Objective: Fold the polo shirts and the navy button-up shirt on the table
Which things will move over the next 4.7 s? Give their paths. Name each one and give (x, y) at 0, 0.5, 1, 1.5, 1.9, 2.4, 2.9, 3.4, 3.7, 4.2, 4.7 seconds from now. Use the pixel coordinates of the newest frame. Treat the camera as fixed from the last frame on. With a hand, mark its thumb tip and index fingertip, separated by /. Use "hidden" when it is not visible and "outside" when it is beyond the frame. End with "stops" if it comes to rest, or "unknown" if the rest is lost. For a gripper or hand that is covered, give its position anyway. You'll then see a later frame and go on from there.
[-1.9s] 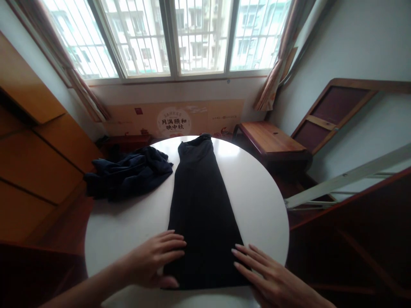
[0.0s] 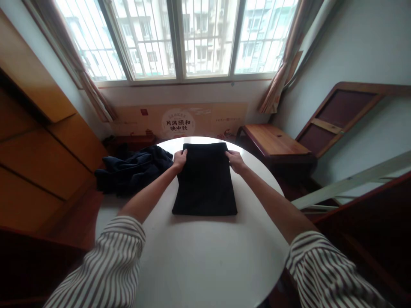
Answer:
black polo shirt: (205, 180) (205, 184) (205, 184) (206, 181) (206, 181) (204, 182) (207, 215) (207, 204) stops
left hand: (188, 149)/(190, 155) (193, 156)/(194, 151) (202, 163)/(201, 157) (202, 163)/(201, 157) (198, 160)/(200, 156) (183, 215)/(193, 207) (176, 261)/(186, 260) (188, 182)/(188, 187) (188, 181)/(186, 183) (185, 188)/(180, 181) (185, 186)/(181, 181)
right hand: (222, 149)/(222, 154) (210, 154)/(212, 149) (204, 172)/(204, 163) (191, 205)/(189, 191) (194, 229)/(186, 210) (232, 210)/(221, 205) (252, 256)/(239, 258) (233, 184)/(227, 183) (224, 179)/(223, 183) (222, 194)/(226, 184) (224, 194)/(231, 189)

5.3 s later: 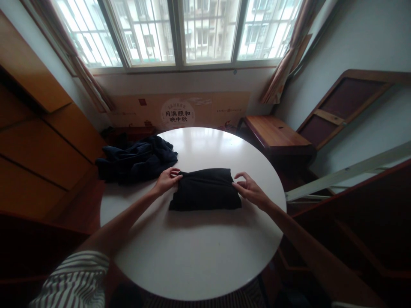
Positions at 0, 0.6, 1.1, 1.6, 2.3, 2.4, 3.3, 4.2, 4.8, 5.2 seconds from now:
black polo shirt: (205, 190) (207, 187) (205, 190) (206, 191) (207, 198) (208, 198) (205, 202) (207, 202) (208, 198) (210, 195)
left hand: (184, 175)/(181, 170) (211, 215)/(219, 197) (188, 174)/(184, 175) (194, 182)/(197, 178) (192, 188)/(194, 188) (193, 188)/(195, 187) (186, 220)/(194, 216) (183, 197)/(188, 195) (207, 211)/(214, 200) (233, 217)/(238, 208)
right hand: (232, 181)/(236, 179) (221, 165)/(226, 170) (221, 171)/(225, 172) (216, 180)/(216, 175) (221, 185)/(216, 178) (220, 184)/(214, 177) (236, 226)/(224, 213) (220, 181)/(227, 189) (221, 171)/(229, 181) (224, 169)/(229, 178)

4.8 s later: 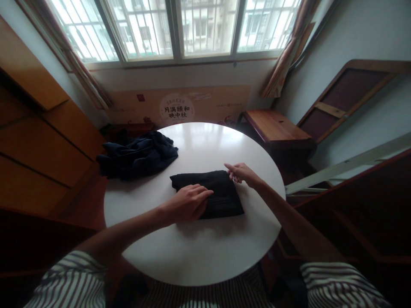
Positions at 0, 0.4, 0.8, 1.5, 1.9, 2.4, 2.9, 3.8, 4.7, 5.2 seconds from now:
black polo shirt: (209, 192) (211, 189) (210, 194) (211, 195) (211, 180) (209, 182) stops
left hand: (208, 203)/(215, 193) (234, 209)/(238, 201) (179, 180)/(187, 172) (185, 174)/(186, 171) (193, 169)/(193, 164) (186, 207)/(193, 199) (191, 179)/(186, 178) (186, 167)/(182, 173) (178, 193)/(178, 200) (182, 195)/(177, 201)
right hand: (222, 165)/(229, 175) (225, 163)/(230, 172) (217, 168)/(224, 174) (218, 174)/(219, 166) (226, 170)/(223, 163) (233, 206)/(221, 197) (224, 169)/(232, 175) (226, 157)/(229, 160) (184, 163)/(187, 164) (183, 169)/(185, 170)

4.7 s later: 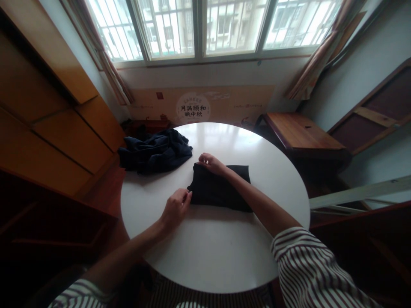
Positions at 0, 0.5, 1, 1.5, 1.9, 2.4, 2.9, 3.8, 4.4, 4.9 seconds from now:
black polo shirt: (220, 187) (220, 188) (221, 183) (221, 184) (220, 184) (221, 188) (223, 185) (225, 185) (230, 182) (228, 183)
left hand: (190, 194)/(189, 200) (194, 196)/(188, 201) (256, 217)/(244, 204) (255, 212)/(249, 210) (247, 209)/(249, 211) (204, 160)/(203, 163) (196, 170)/(200, 172) (210, 201)/(223, 199) (225, 207)/(230, 187) (208, 199)/(206, 195)
right hand: (197, 163)/(200, 164) (196, 170)/(198, 170) (237, 166)/(250, 176) (240, 160)/(250, 172) (238, 169)/(246, 176) (235, 167)/(249, 176) (195, 208)/(203, 197) (235, 173)/(236, 169) (245, 167)/(249, 160) (209, 160)/(210, 158)

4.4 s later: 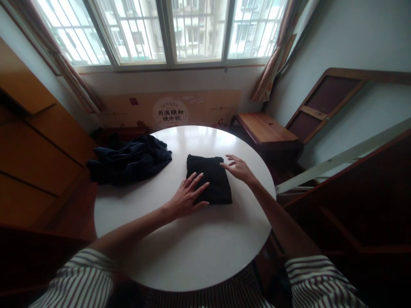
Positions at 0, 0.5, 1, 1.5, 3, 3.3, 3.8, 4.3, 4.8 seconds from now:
left hand: (207, 204)/(209, 184) (190, 199)/(188, 196) (191, 202)/(190, 199) (220, 205)/(223, 189) (189, 202)/(182, 203) (188, 200)/(184, 201) (187, 208)/(186, 213) (198, 209)/(195, 181) (198, 205)/(197, 185)
right hand: (222, 164)/(224, 157) (189, 161)/(190, 160) (188, 159)/(188, 160) (210, 162)/(214, 160) (191, 165)/(198, 168) (183, 166)/(188, 163) (183, 163)/(186, 165) (222, 164)/(224, 160) (211, 159)/(215, 160)

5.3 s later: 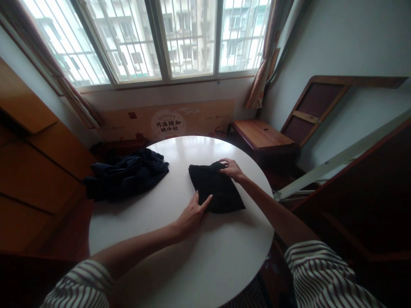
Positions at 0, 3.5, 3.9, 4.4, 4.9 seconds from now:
black polo shirt: (216, 187) (240, 174) stops
navy button-up shirt: (127, 175) (170, 202) (180, 201) (186, 202) (180, 177)
left hand: (208, 211)/(213, 195) (174, 185)/(174, 182) (171, 174)/(166, 181) (118, 168)/(121, 173) unknown
right hand: (219, 172)/(217, 162) (198, 193)/(201, 186) (204, 193)/(200, 193) (227, 196)/(222, 193) (215, 134)/(213, 135)

